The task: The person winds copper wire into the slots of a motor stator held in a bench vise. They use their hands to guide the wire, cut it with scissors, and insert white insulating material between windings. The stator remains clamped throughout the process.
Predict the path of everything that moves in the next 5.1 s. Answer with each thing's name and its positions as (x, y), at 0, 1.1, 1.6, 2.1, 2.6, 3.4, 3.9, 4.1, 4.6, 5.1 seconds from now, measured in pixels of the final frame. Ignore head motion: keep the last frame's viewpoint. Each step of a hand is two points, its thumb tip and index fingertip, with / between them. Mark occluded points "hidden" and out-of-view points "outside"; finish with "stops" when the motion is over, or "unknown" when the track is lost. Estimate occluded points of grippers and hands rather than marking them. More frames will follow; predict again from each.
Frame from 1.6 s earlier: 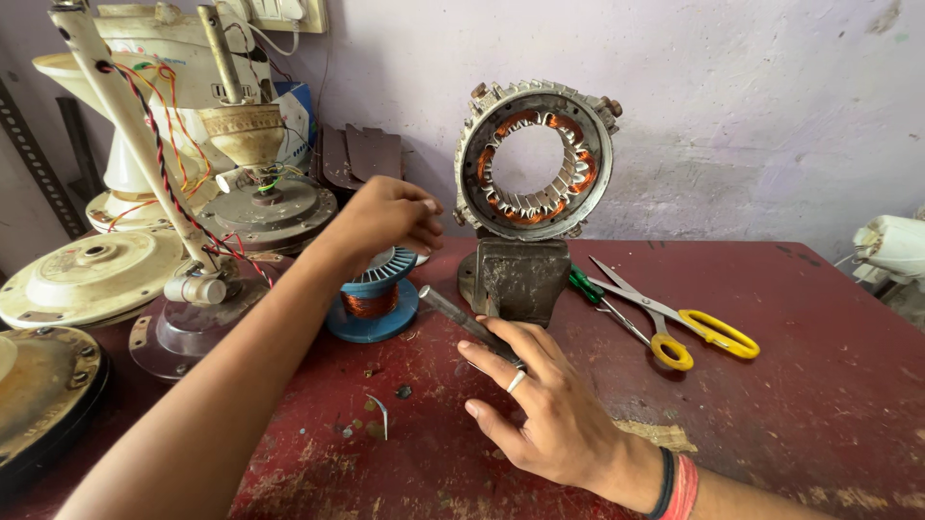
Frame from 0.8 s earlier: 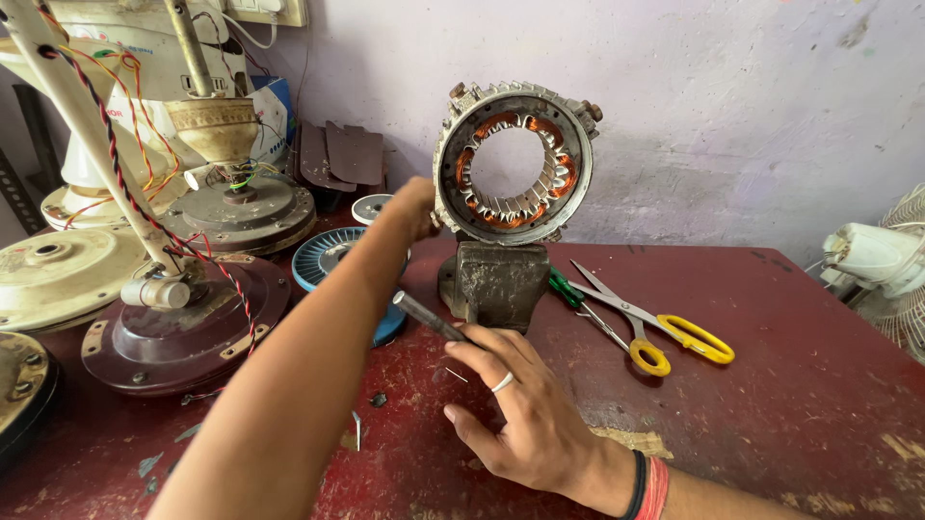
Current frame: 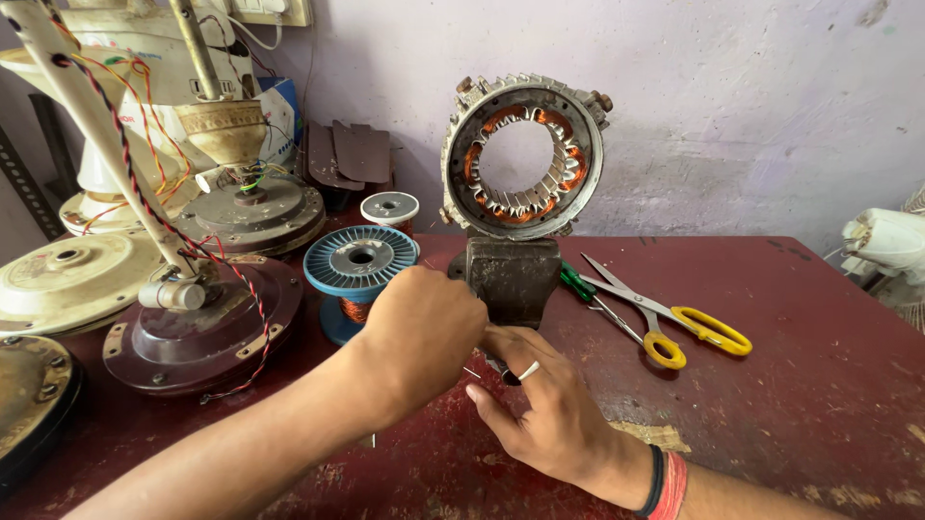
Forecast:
metal vise handle rod: (470, 344) (477, 335) (481, 345) (481, 345) (481, 347) (464, 365) (462, 367) (489, 361) (502, 366) (502, 366)
left hand: (450, 343)/(442, 348) (484, 354)/(446, 341) (473, 356)/(435, 343) (488, 353)/(445, 340) (481, 352)/(432, 346) (472, 384)/(463, 382) (437, 385)/(422, 380) (488, 380)/(470, 365) (461, 341)/(455, 310) (457, 306)/(426, 283)
right hand: (473, 388)/(482, 338) (482, 293)/(459, 264) (473, 301)/(462, 269) (457, 285)/(512, 204) (447, 261)/(492, 188) (461, 249)/(493, 186) (463, 253)/(491, 193) (464, 253)/(492, 192) (450, 269)/(497, 187) (552, 330)/(564, 305)

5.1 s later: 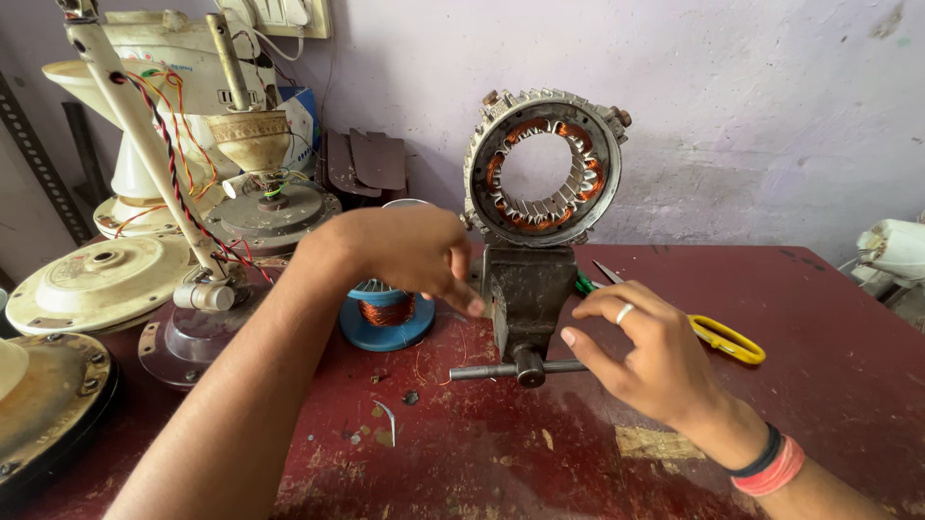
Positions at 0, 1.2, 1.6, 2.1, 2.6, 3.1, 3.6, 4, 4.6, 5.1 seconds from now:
metal vise handle rod: (520, 370) (589, 348) (564, 308) (548, 308) (565, 302) (459, 337) (459, 392) (484, 381) (520, 372) (542, 363)
left hand: (475, 307)/(445, 284) (488, 166)/(478, 116) (485, 167)/(476, 117) (484, 166)/(478, 118) (488, 171)/(481, 126) (488, 176)/(480, 126) stops
right hand: (568, 333)/(579, 308) (635, 331)/(647, 329) (608, 309)/(606, 251) (523, 331)/(542, 281) (548, 311)/(562, 269) (497, 359)/(460, 317) (473, 403)/(450, 376) (498, 383)/(493, 372) (473, 402)/(453, 377) (523, 391)/(507, 369)

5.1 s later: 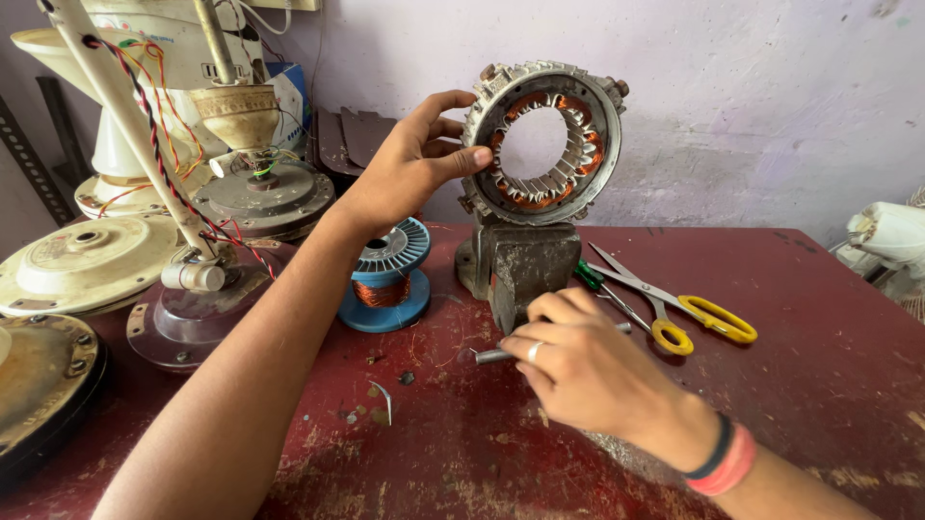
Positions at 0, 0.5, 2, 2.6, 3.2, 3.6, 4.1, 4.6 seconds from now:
metal vise handle rod: (542, 344) (554, 343) (558, 291) (459, 306) (448, 357) (462, 353) stops
left hand: (488, 156)/(480, 102) (490, 157)/(476, 100) (481, 161)/(469, 103) (483, 161)/(473, 105) (487, 168)/(471, 105) (483, 166)/(468, 103) (473, 176)/(461, 116) (484, 194)/(472, 134)
right hand: (523, 372)/(507, 350) (578, 339)/(574, 338) (519, 345)/(572, 243) (487, 336)/(467, 282) (485, 371)/(447, 354) (657, 91)/(664, 85) (592, 172)/(579, 127) (609, 139)/(598, 82)

